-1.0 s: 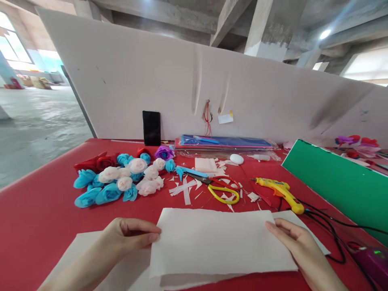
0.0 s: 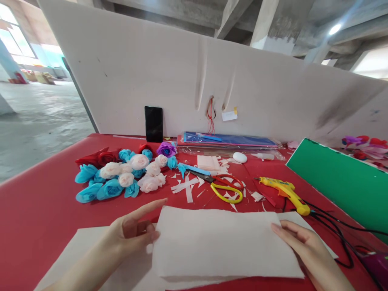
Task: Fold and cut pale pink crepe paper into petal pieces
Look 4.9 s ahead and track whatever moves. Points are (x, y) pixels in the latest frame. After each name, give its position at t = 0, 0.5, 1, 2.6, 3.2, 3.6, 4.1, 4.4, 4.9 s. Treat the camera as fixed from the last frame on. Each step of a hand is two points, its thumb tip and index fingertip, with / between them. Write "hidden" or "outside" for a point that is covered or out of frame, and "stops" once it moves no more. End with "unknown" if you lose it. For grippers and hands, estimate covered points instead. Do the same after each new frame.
short pale pink crepe paper sheet: (223, 243) (224, 246) (208, 256) (197, 268) (199, 270) (198, 268) (209, 258) (226, 245) (225, 253)
right hand: (270, 225)/(269, 233) (277, 224)/(275, 231) (229, 217)/(224, 211) (167, 216)/(163, 221) (168, 215)/(163, 221) (168, 217)/(162, 222) (175, 198)/(174, 206) (201, 173)/(200, 181) (194, 188)/(193, 198)

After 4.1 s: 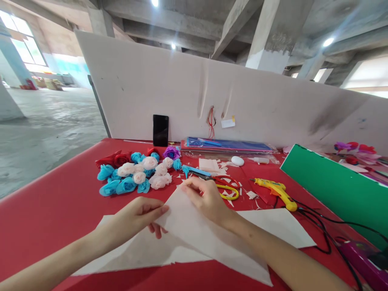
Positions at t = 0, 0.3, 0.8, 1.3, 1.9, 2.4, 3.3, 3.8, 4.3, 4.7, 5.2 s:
short pale pink crepe paper sheet: (209, 233) (222, 222) (221, 222) (225, 208) (220, 203) (218, 200) (200, 225) (203, 201) (210, 185) (209, 189) (207, 190)
left hand: (174, 210)/(162, 227) (165, 191)/(169, 199) (200, 183)/(198, 199) (191, 180)/(191, 187) (220, 203)/(225, 204) (210, 187)/(216, 190) (194, 194)/(196, 195) (178, 168)/(197, 179) (200, 191)/(215, 188) (206, 195)/(212, 194) (202, 195)/(206, 186)
right hand: (183, 188)/(182, 195) (204, 169)/(202, 176) (199, 179)/(198, 185) (216, 165)/(213, 170) (224, 155)/(221, 158) (225, 155)/(213, 162) (217, 193)/(215, 197) (229, 180)/(225, 182) (240, 177)/(232, 177) (239, 179)/(231, 180) (238, 180)/(229, 184)

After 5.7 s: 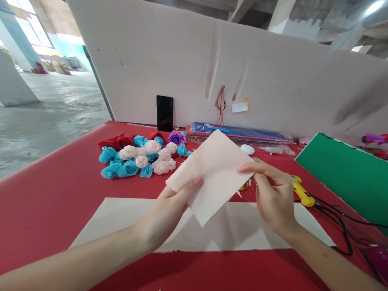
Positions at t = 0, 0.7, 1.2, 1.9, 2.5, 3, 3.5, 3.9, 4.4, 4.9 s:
short pale pink crepe paper sheet: (211, 177) (213, 190) (207, 191) (207, 193) (208, 191) (208, 191) (210, 186) (214, 181) (220, 177) (221, 243)
left hand: (202, 175)/(208, 171) (207, 184)/(211, 177) (200, 174)/(204, 165) (196, 177)/(195, 177) (206, 183)/(210, 176) (210, 184)/(209, 183) (209, 179)/(210, 173) (199, 169)/(196, 190) unknown
right hand: (251, 174)/(240, 175) (226, 181)/(222, 173) (222, 180)/(220, 176) (220, 182)/(217, 181) (220, 180)/(219, 178) (223, 180)/(222, 177) (233, 169)/(237, 172) (238, 164)/(236, 166) (242, 161)/(240, 164) (228, 211)/(226, 211)

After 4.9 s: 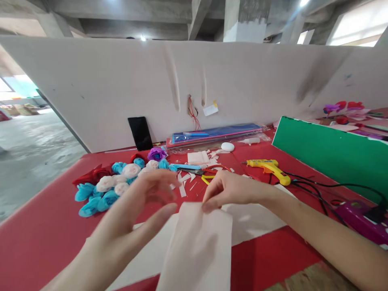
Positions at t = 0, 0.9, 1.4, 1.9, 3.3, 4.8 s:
short pale pink crepe paper sheet: (199, 247) (189, 243) (208, 226) (212, 219) (187, 211) (182, 234)
left hand: (176, 211)/(178, 185) (189, 222)/(164, 233) (198, 212)/(194, 230) (184, 207)/(176, 230) (168, 201)/(174, 205) (190, 207)/(184, 227)
right hand: (202, 214)/(203, 214) (206, 192)/(214, 201) (192, 192)/(212, 199) (196, 179)/(198, 192) (204, 184)/(194, 191) (196, 212)/(199, 222)

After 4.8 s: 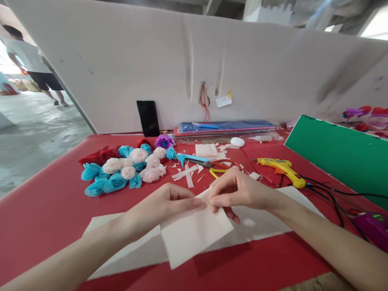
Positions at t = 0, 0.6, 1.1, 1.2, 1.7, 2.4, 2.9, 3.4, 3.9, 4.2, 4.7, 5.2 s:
short pale pink crepe paper sheet: (195, 228) (197, 246) (194, 254) (187, 246) (202, 235) (194, 228) (189, 226) (192, 235) (197, 238) (186, 264) (199, 255) (200, 229)
left hand: (204, 200)/(195, 220) (211, 221)/(182, 233) (211, 231)/(175, 233) (208, 228)/(171, 229) (190, 227)/(164, 251) (200, 230)/(191, 240) (183, 232)/(193, 221) (175, 246)/(191, 246) (155, 250)/(192, 258) (152, 274)/(201, 277) (154, 275)/(185, 267) (163, 245)/(175, 262)
right hand: (212, 206)/(215, 218) (198, 214)/(209, 214) (210, 219)/(226, 227) (215, 194)/(228, 209) (208, 207)/(215, 212) (204, 215)/(202, 207) (212, 215)/(202, 218) (222, 227)/(219, 237) (224, 231)/(227, 252) (210, 259)/(210, 289) (229, 223)/(252, 243) (215, 211)/(221, 224)

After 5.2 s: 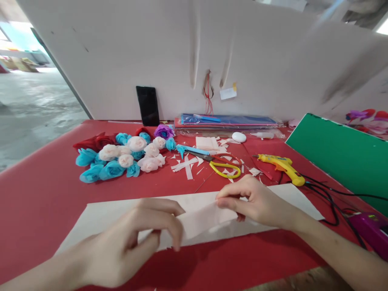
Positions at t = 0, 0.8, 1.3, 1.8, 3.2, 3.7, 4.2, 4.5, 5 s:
short pale pink crepe paper sheet: (200, 221) (184, 259) (202, 228) (200, 235) (204, 239) (206, 246) (211, 238) (201, 230) (200, 275)
left hand: (161, 235)/(174, 252) (204, 234)/(194, 258) (204, 227)/(187, 244) (199, 221)/(168, 256) (219, 252)/outside (227, 253)/outside (223, 240)/outside (221, 225)/(229, 252) (226, 241)/(242, 284)
right hand: (216, 203)/(222, 217) (198, 231)/(205, 246) (212, 208)/(220, 215) (205, 205)/(215, 207) (189, 264)/(185, 224) (209, 200)/(191, 200) (184, 240)/(165, 231) (225, 166)/(208, 168) (192, 229)/(191, 239)

